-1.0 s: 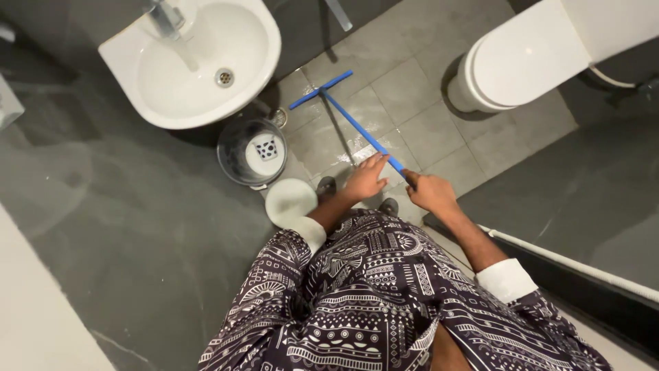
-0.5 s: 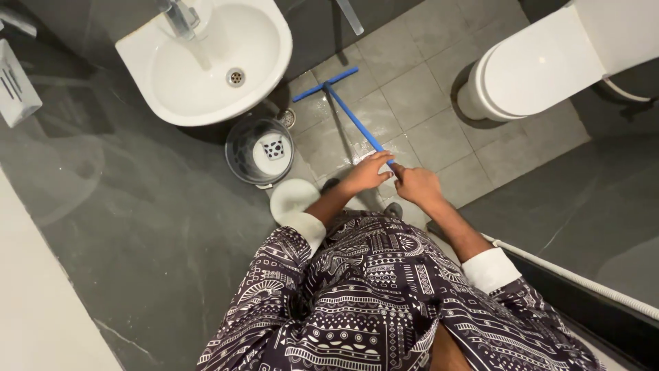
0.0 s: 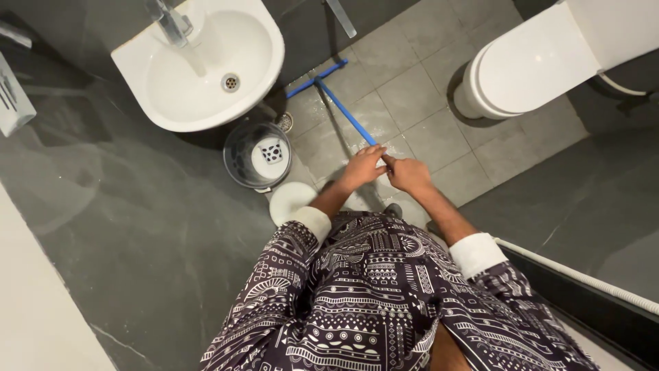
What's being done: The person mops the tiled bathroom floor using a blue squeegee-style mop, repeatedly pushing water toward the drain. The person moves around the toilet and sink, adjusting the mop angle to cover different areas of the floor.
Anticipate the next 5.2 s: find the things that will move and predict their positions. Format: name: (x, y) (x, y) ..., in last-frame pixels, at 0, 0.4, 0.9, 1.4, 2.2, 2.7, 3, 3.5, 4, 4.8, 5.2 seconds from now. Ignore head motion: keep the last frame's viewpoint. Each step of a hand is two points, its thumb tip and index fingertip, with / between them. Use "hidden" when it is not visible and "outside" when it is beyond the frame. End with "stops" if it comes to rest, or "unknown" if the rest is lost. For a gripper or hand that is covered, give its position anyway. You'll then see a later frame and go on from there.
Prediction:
left hand: (387, 170)/(386, 149) (381, 169)/(381, 148) (380, 166)/(381, 146) (381, 165)/(381, 144) (380, 177)/(380, 158) (380, 183)/(381, 164) (377, 177)/(378, 159) (382, 176)/(381, 157) (387, 183)/(387, 165) (385, 186)/(384, 170) (372, 179)/(371, 162)
right hand: (389, 171)/(386, 157) (383, 168)/(380, 157) (384, 168)/(383, 156) (384, 167)/(382, 154) (384, 184)/(382, 168) (385, 188)/(382, 171) (382, 184)/(380, 167) (388, 183)/(384, 167) (392, 192)/(388, 173) (390, 196)/(387, 179) (376, 189)/(373, 170)

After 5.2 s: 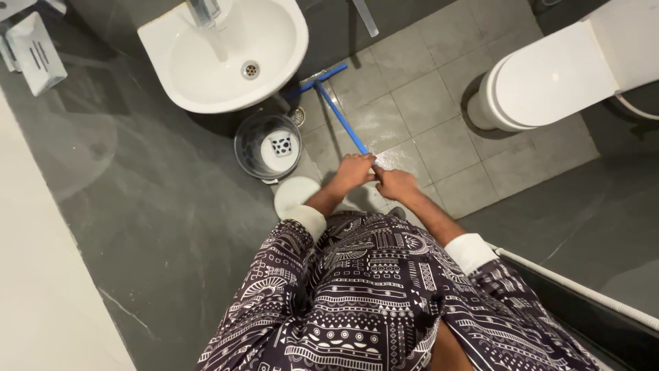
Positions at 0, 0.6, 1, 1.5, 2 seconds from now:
left hand: (373, 177)/(374, 161) (374, 176)/(374, 160) (370, 171)/(370, 155) (378, 175)/(374, 158) (382, 191)/(382, 171)
right hand: (378, 187)/(375, 168) (377, 185)/(375, 167) (374, 180)/(371, 162) (378, 184)/(376, 167) (385, 201)/(381, 180)

